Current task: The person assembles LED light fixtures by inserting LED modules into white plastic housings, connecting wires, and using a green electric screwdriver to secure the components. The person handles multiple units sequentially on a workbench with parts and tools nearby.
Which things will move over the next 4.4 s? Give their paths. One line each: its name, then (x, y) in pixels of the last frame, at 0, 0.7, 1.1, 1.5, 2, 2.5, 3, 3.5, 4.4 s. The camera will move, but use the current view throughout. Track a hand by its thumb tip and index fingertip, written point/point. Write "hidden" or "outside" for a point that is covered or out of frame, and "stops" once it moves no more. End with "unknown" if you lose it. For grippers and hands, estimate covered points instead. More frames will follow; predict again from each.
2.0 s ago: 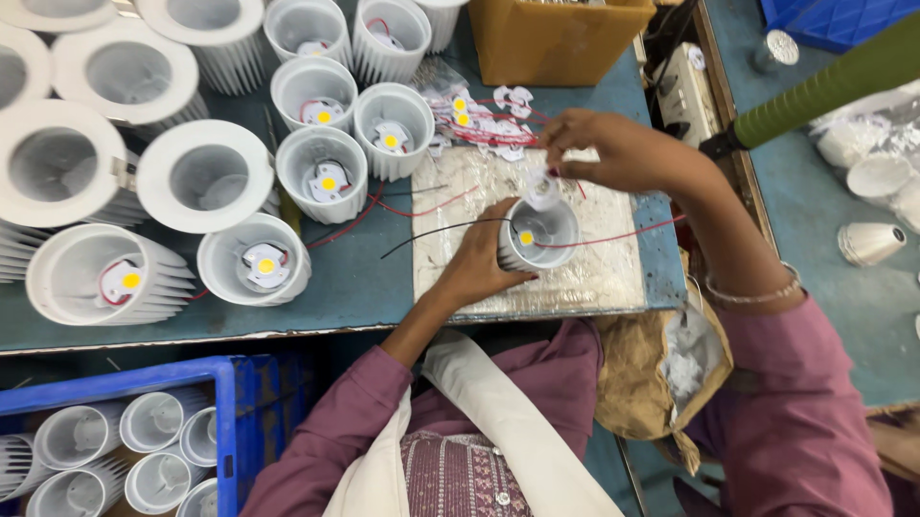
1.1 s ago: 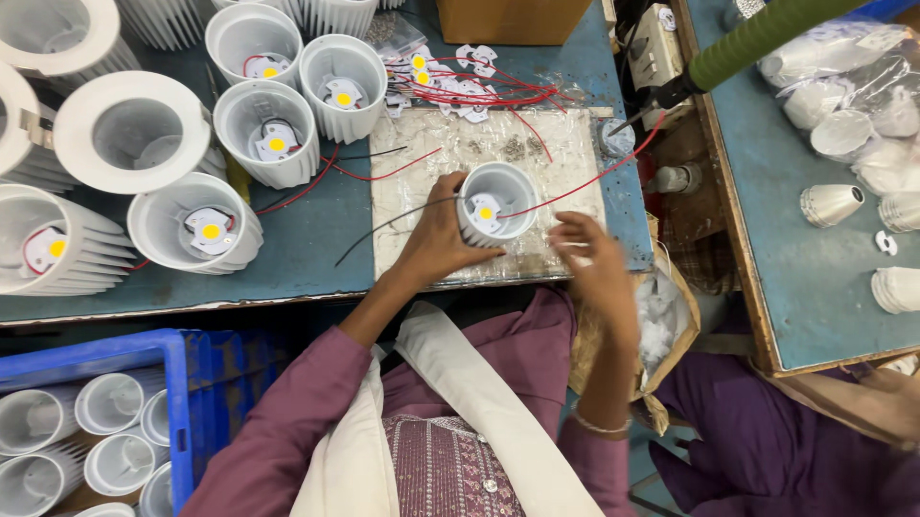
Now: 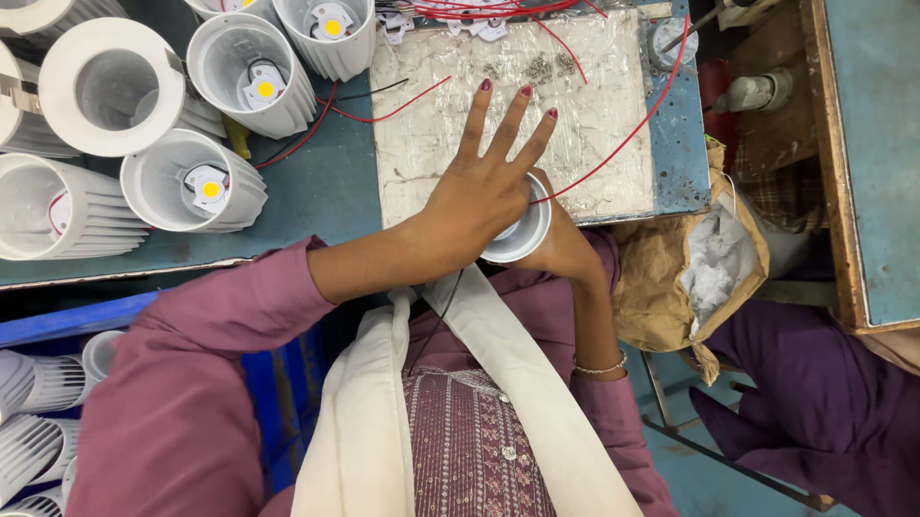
white ribbed lamp housing: (517, 220) (518, 216) (516, 216) (516, 214) (509, 205) (507, 206) (505, 200) stops
white LED holder with red and black wires: (506, 227) (505, 223) (503, 222) (503, 221) (500, 212) (497, 215) (496, 210) stops
left hand: (500, 194)/(498, 186) (496, 201)/(497, 186) (493, 200)/(496, 190) (482, 207)/(497, 184) (479, 223)/(489, 183) (477, 223)/(487, 195) (474, 216)/(482, 194) stops
right hand: (489, 258)/(508, 169) (488, 256)/(508, 166) (488, 256)/(508, 166) (486, 256)/(506, 166) (466, 249)/(512, 177) (466, 247)/(507, 186) (584, 112)/(582, 98) (589, 87)/(590, 82) (648, 45)/(643, 41)

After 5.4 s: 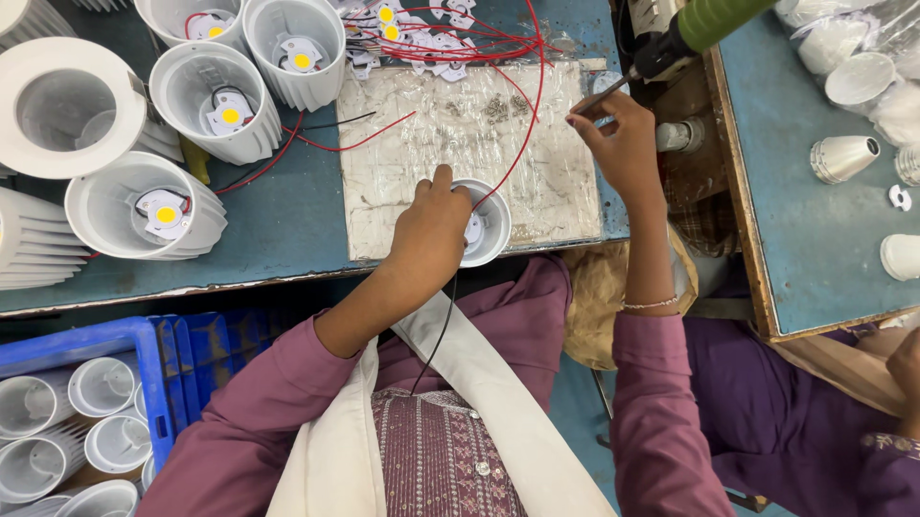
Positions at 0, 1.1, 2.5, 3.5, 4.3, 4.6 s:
green electric screwdriver: (712, 20) (828, 85) (640, 143) (660, 147) (853, 110) (795, 109)
left hand: (450, 238)/(456, 211) (449, 234)/(455, 213) (456, 226)/(464, 210) (457, 226)/(466, 208) (460, 98)/(448, 100) (454, 95)/(450, 96)
right hand: (571, 119)/(577, 112) outside/(824, 48) (714, 187)/(587, 127) (722, 181)/(606, 108) outside/(730, 88) outside/(714, 84)

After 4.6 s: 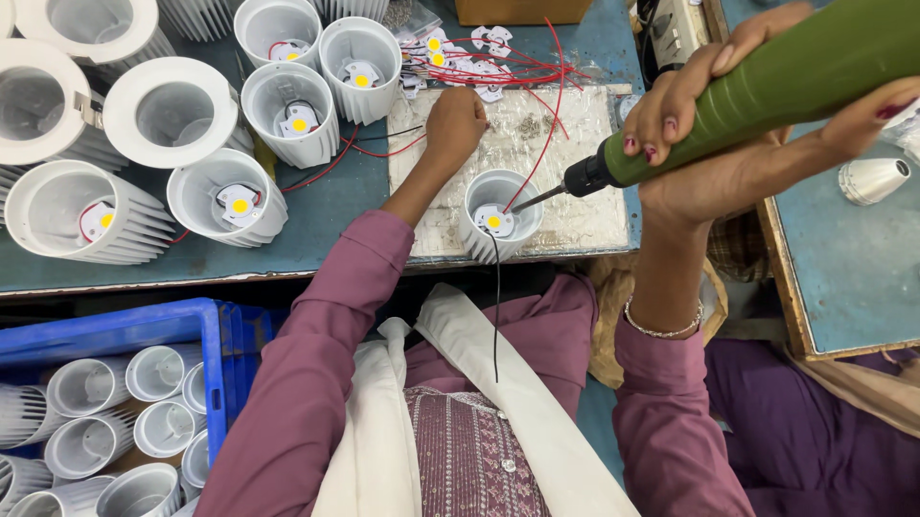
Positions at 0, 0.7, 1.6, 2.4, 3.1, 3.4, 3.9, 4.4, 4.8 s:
green electric screwdriver: (762, 89) (770, 84) (771, 77) (817, 87) (804, 97) (797, 98) (781, 97) (761, 103) (767, 93)
left hand: (481, 119)/(477, 120) (481, 115)/(475, 114) (489, 101)/(486, 102) (504, 196)/(507, 171) (503, 211)/(519, 168) (506, 210)/(514, 175) (467, 256)/(436, 171) (512, 257)/(462, 152) (516, 259)/(435, 170)
right hand: (905, 138)/(714, 93) (904, 116)/(711, 94) (867, 115)/(698, 86) outside/(753, 76) outside/(749, 85) outside/(749, 88) (917, 166)/(739, 88) (917, 154)/(731, 75) outside/(762, 66)

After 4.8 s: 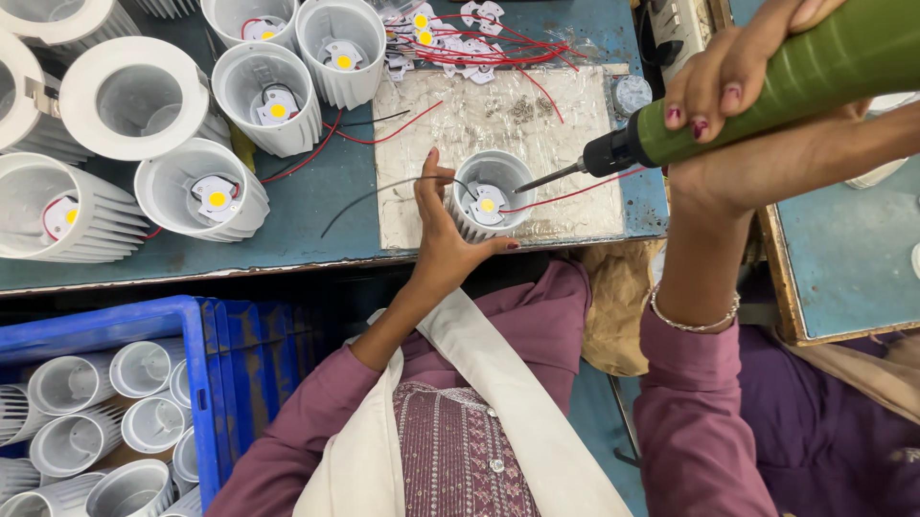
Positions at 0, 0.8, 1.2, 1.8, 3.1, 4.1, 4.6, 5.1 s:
white ribbed lamp housing: (490, 197) (491, 195) (502, 195) (511, 200) stops
white LED holder with red and black wires: (486, 204) (485, 203) (493, 206) (503, 211) stops
green electric screwdriver: (791, 75) (778, 60) (776, 66) (763, 81) (735, 86) (682, 78) (656, 56) (648, 54)
left hand: (515, 246)/(433, 153) (494, 242)/(451, 140) (466, 228)/(505, 194) (483, 230)/(493, 188) (485, 211)/(495, 192) (489, 208)/(498, 193) stops
right hand: outside/(787, 45) outside/(758, 41) outside/(748, 52) outside/(735, 73) (870, 128)/(700, 74) (788, 112)/(640, 80) (715, 100)/(595, 76) (697, 99)/(585, 76)

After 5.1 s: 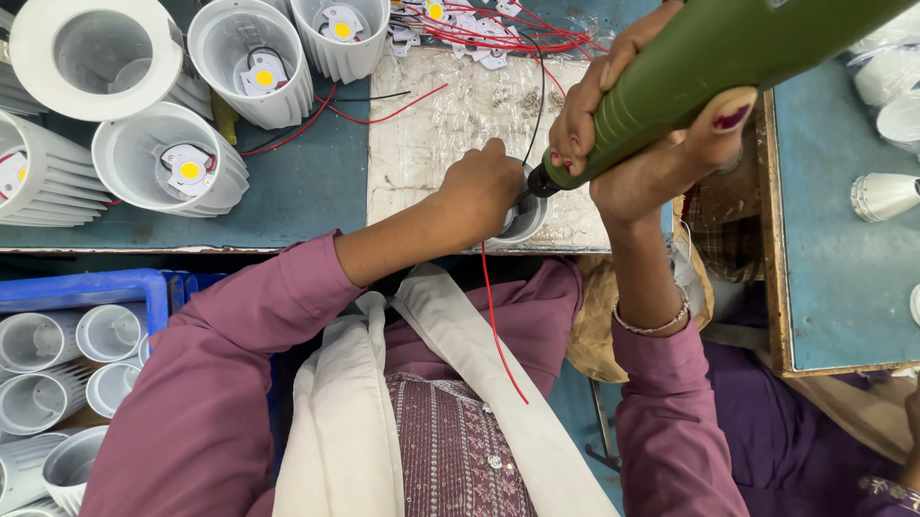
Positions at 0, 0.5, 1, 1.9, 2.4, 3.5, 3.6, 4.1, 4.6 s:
green electric screwdriver: (683, 72) (691, 76) (718, 89) (710, 90) (708, 95) (695, 76) (702, 76) (714, 76) (727, 82)
left hand: (492, 204)/(506, 191) (495, 204)/(507, 191) (499, 208)/(501, 195) (487, 227)/(494, 201) stops
right hand: (734, 134)/(608, 86) (731, 140)/(609, 86) (770, 144)/(658, 85) (787, 153)/(638, 99) (797, 161)/(633, 106) (758, 146)/(612, 97) (772, 137)/(614, 90) (773, 134)/(632, 87) (797, 141)/(638, 98)

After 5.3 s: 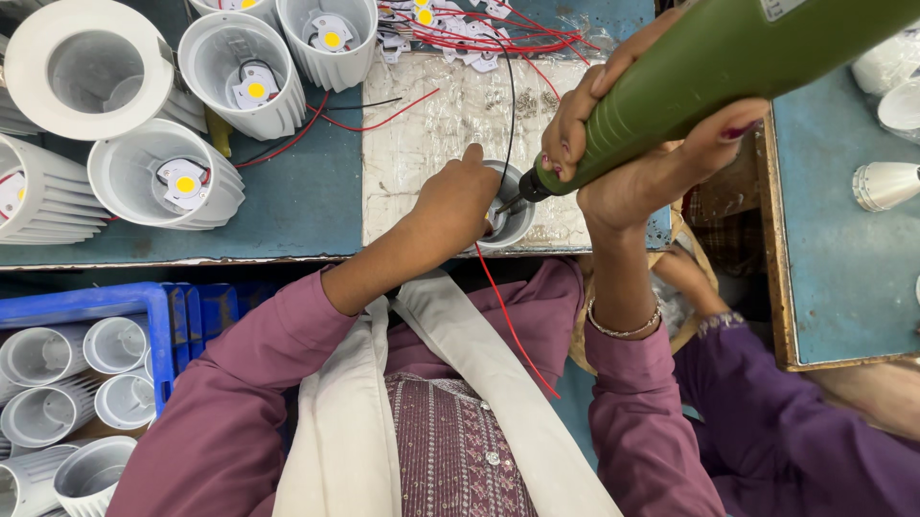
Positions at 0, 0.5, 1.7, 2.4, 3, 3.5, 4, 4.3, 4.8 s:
green electric screwdriver: (678, 78) (654, 68) (732, 165) (690, 99) (659, 59) stops
right hand: (764, 146)/(606, 93) (719, 126)/(579, 86) (738, 255)/(624, 147) (753, 160)/(610, 109) (754, 103)/(591, 69) (747, 103)/(583, 80) (744, 108)/(585, 80) (713, 132)/(576, 96) (731, 110)/(589, 82)

